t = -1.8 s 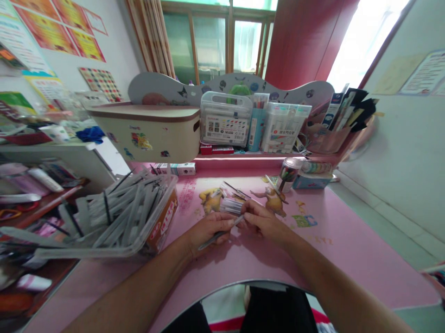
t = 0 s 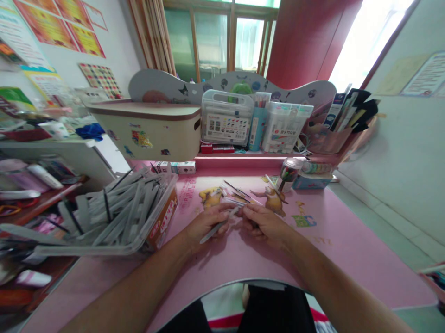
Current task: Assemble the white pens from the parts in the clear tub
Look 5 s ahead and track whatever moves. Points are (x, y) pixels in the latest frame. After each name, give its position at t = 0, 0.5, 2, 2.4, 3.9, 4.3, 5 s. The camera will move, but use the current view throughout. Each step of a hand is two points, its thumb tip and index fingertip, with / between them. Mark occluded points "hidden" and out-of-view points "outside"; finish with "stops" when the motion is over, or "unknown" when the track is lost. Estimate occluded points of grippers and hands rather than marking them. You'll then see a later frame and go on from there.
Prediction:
translucent white pen: (218, 226) (214, 225) (230, 229) (212, 217) hidden hidden hidden
left hand: (232, 212)/(236, 208) (229, 217)/(232, 214) (231, 216)/(237, 213) (222, 200)/(222, 207) (136, 152)/(144, 148) (240, 257)/(246, 259) (237, 227)/(242, 221)
right hand: (241, 208)/(241, 217) (241, 207)/(247, 213) (262, 198)/(236, 203) (256, 200)/(244, 201) (253, 198)/(246, 202) (251, 214)/(249, 214) (243, 219)/(245, 221)

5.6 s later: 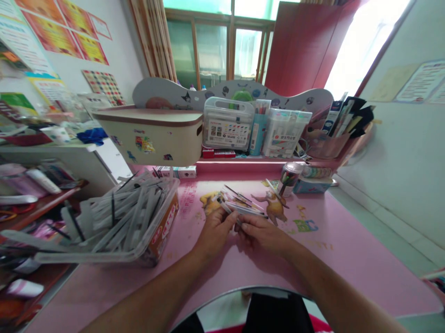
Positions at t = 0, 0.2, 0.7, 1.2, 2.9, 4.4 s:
translucent white pen: (230, 212) (230, 212) (225, 208) (232, 240) (227, 211) (219, 213)
left hand: (240, 214)/(240, 218) (238, 213)/(238, 221) (231, 202)/(232, 213) (249, 230)/(253, 228) (233, 206)/(236, 208) (225, 212)/(224, 201)
right hand: (237, 225)/(238, 232) (237, 225)/(240, 232) (248, 210)/(241, 217) (250, 205)/(254, 224) (246, 208)/(249, 219) (251, 212)/(259, 218)

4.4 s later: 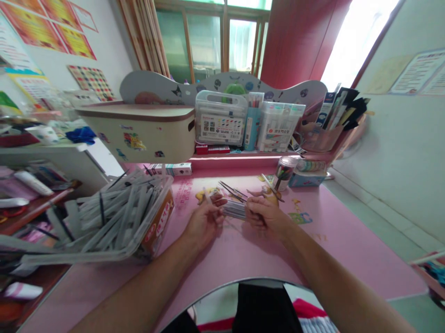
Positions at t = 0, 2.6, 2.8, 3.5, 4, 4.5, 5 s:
translucent white pen: hidden hidden hidden hidden (228, 208) (227, 209) (228, 221)
right hand: (245, 206)/(254, 213) (243, 221)/(242, 222) (244, 219)/(242, 220) (242, 211)/(242, 212) (234, 220)/(223, 212) (232, 215)/(230, 228) (242, 201)/(242, 212)

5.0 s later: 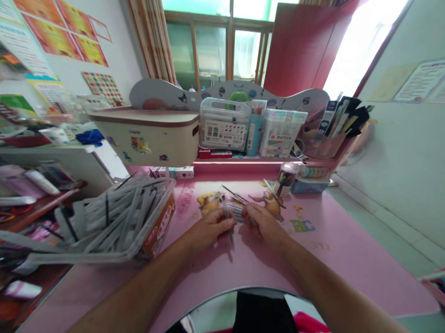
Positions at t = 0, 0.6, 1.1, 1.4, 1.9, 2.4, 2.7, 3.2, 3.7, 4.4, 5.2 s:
translucent white pen: (229, 226) (222, 212) (221, 208) (220, 209) (220, 209) (220, 209) (219, 207) (212, 207) (202, 207) (224, 226) (224, 225)
left hand: (237, 221)/(235, 221) (236, 222)/(238, 207) (227, 205)/(230, 209) (227, 205)/(229, 209) (228, 206)/(231, 210) (228, 207)/(230, 212) (221, 201)/(222, 205) (202, 196)/(208, 196) (191, 198)/(195, 195) (226, 214)/(227, 211) (234, 224)/(235, 218)
right hand: (244, 206)/(243, 217) (245, 206)/(252, 218) (241, 209)/(244, 217) (239, 215)/(242, 216) (240, 209)/(241, 221) (238, 211)/(240, 223) (237, 217)/(245, 217) (238, 228)/(245, 231) (247, 218)/(254, 223) (241, 214)/(244, 214) (247, 209)/(242, 211)

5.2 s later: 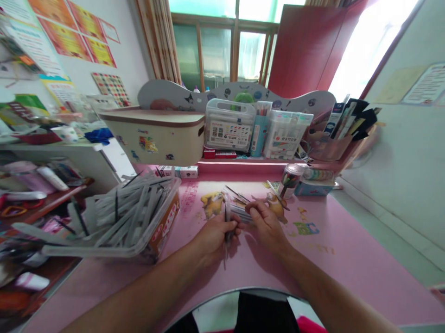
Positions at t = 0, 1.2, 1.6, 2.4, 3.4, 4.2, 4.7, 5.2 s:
translucent white pen: (227, 225) (145, 169) (141, 170) hidden hidden hidden hidden hidden
left hand: (237, 224)/(238, 218) (140, 179)/(149, 173) (137, 173)/(151, 172) unknown
right hand: (250, 209)/(245, 212) (247, 219)/(242, 220) (247, 221)/(242, 221) (247, 221)/(242, 221) (248, 221)/(242, 221) (253, 219)/(250, 221) (251, 223)/(252, 225) (240, 227)/(231, 222)

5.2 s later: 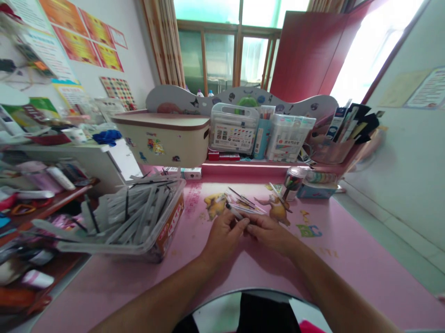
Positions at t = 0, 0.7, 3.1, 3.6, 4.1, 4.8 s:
translucent white pen: (236, 215) (230, 209) (231, 208) (230, 209) (229, 208) (213, 207)

